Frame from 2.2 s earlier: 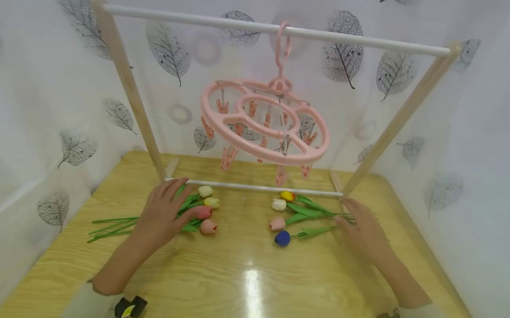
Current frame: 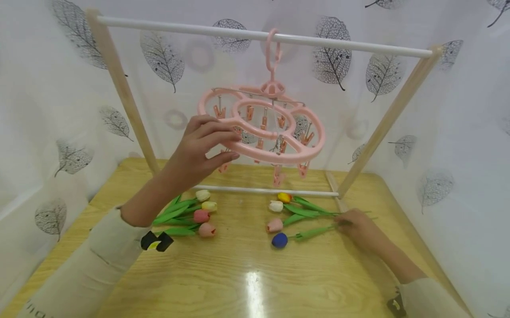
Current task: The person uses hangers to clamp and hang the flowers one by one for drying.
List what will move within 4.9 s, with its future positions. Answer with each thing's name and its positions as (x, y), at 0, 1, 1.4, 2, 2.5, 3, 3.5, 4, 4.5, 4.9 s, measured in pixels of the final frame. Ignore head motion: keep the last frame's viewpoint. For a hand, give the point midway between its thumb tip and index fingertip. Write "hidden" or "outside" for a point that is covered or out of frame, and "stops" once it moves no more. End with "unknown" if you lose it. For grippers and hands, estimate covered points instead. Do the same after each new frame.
blue tulip: (319, 231) (312, 224) (300, 222) (277, 221) (258, 219) (250, 214) (252, 209) (254, 211) (259, 215) (260, 218)
left hand: (239, 148) (239, 147) (239, 148) (237, 152) (236, 152) (253, 194) (258, 206) (262, 209) (262, 213) (265, 215)
right hand: (337, 226) (334, 224) (323, 222) (303, 221) (290, 219) (282, 213) (276, 209) stops

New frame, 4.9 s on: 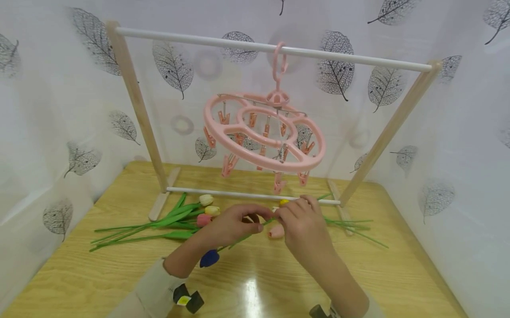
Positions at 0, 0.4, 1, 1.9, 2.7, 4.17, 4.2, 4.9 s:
blue tulip: (264, 223) (265, 221) (271, 223) (269, 217) (262, 206) stops
left hand: (268, 221) (270, 218) (276, 220) (271, 215) (263, 206) stops
right hand: (278, 216) (301, 200) (291, 197) (294, 192) (280, 182) (276, 191) stops

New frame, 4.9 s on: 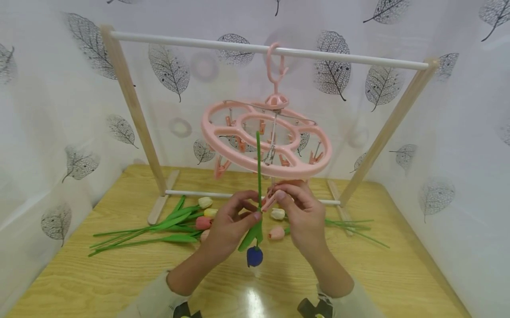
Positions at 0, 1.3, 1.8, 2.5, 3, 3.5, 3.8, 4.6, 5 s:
blue tulip: (260, 207) (263, 201) (261, 202) (263, 201) (259, 193) (251, 193) stops
light pink tulip: (287, 231) (287, 231) (287, 231) (287, 231) (287, 231) (287, 231) (287, 231) (287, 231) (328, 231)
left hand: (260, 206) (254, 199) (237, 183) (237, 160) (233, 159) (226, 154) (222, 149) stops
right hand: (274, 193) (273, 189) (273, 189) (272, 189) (274, 191) (301, 199) (330, 206) (339, 224) (338, 225)

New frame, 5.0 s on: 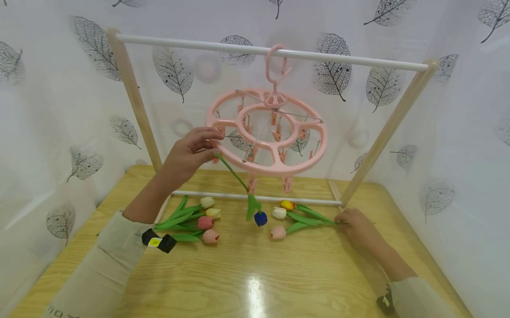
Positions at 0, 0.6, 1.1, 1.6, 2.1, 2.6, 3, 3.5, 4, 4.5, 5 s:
light pink tulip: (316, 223) (316, 223) (317, 221) (311, 225) (297, 230) (277, 228) (267, 222) (267, 222) (266, 224) stops
left hand: (220, 146) (221, 146) (220, 144) (218, 145) (210, 153) (242, 205) (261, 220) (262, 224) (264, 227) stops
right hand: (337, 225) (339, 224) (342, 224) (334, 226) (318, 227) (300, 222) (286, 219) (278, 219) (278, 220) (276, 219) (279, 215)

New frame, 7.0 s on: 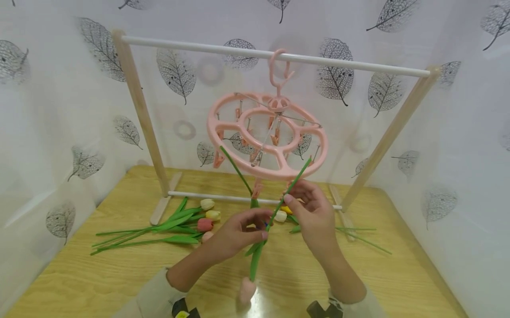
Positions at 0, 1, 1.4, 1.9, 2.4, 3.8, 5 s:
light pink tulip: (269, 226) (262, 220) (262, 221) (260, 220) (258, 218) (257, 216) (254, 213)
left hand: (271, 224) (265, 218) (264, 218) (262, 216) (261, 214) (260, 213) (258, 209)
right hand: (287, 192) (318, 177) (313, 169) (296, 177) (283, 182) (275, 190) (271, 195)

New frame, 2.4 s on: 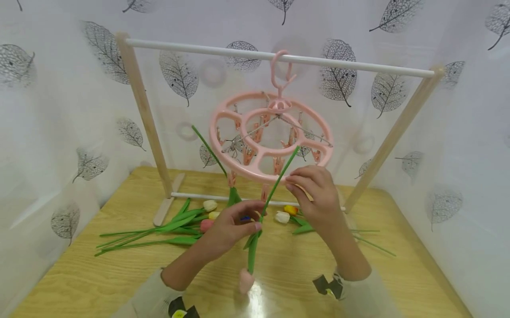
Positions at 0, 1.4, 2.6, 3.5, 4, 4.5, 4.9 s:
light pink tulip: (261, 220) (260, 217) (257, 214) (260, 211) (260, 212) (263, 209) (266, 208)
left hand: (264, 215) (263, 214) (260, 210) (261, 210) (262, 211) (257, 205) (242, 183)
right hand: (286, 183) (278, 191) (274, 196) (272, 198) (271, 198) (272, 196) (274, 195)

